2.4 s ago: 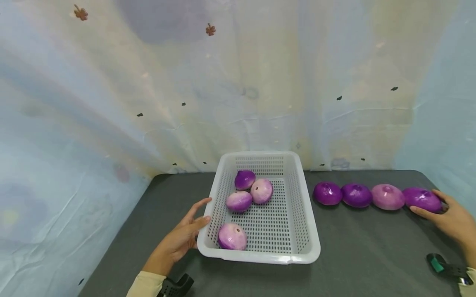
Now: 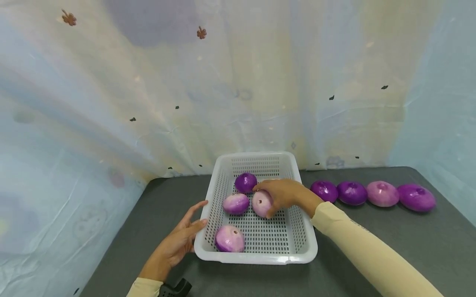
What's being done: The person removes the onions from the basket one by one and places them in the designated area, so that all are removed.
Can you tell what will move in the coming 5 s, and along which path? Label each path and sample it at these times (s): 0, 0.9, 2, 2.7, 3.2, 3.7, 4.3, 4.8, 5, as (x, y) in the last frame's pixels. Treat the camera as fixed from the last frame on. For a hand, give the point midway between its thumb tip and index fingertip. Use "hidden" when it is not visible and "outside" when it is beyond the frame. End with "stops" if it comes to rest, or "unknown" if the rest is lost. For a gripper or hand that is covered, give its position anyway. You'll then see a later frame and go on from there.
purple onion with pale pink base: (263, 203) (263, 204) (259, 192) (260, 190) (259, 190) (262, 178) (295, 181) (323, 197) (326, 201)
right hand: (257, 203) (258, 205) (254, 191) (252, 193) (253, 194) (259, 180) (294, 182) (321, 199) (323, 203)

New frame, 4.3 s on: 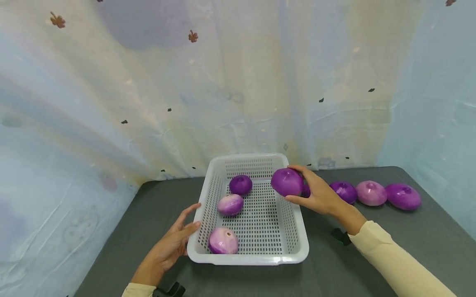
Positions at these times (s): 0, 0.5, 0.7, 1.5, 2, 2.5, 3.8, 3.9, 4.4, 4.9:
purple onion with pale pink base: (287, 182) (314, 197) (317, 201) (328, 212) (325, 218) stops
right hand: (286, 183) (312, 199) (315, 203) (325, 215) (321, 220) (321, 219) (277, 196) (262, 194) (220, 186) (218, 197)

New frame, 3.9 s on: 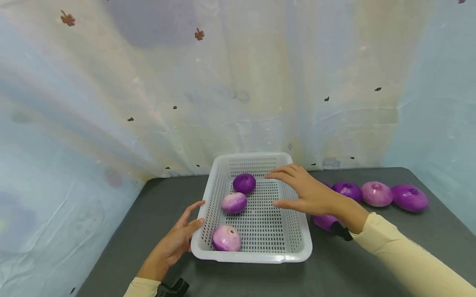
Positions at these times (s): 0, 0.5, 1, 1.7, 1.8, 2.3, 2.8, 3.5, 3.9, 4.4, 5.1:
purple onion with pale pink base: (234, 203) (234, 203) (234, 203) (233, 204) (233, 204) (235, 205) (234, 204) (230, 188) stops
right hand: (266, 192) (224, 183) (221, 195) (224, 203) (224, 203) (225, 206) (223, 200) (221, 188) stops

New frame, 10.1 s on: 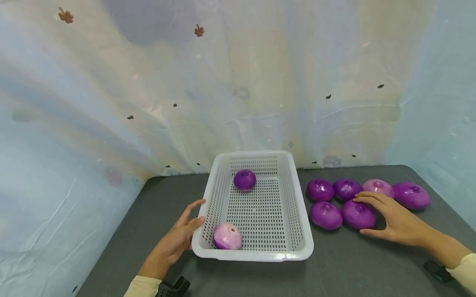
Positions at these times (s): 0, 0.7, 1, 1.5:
right hand: (355, 217) (304, 193) (265, 175) (237, 162)

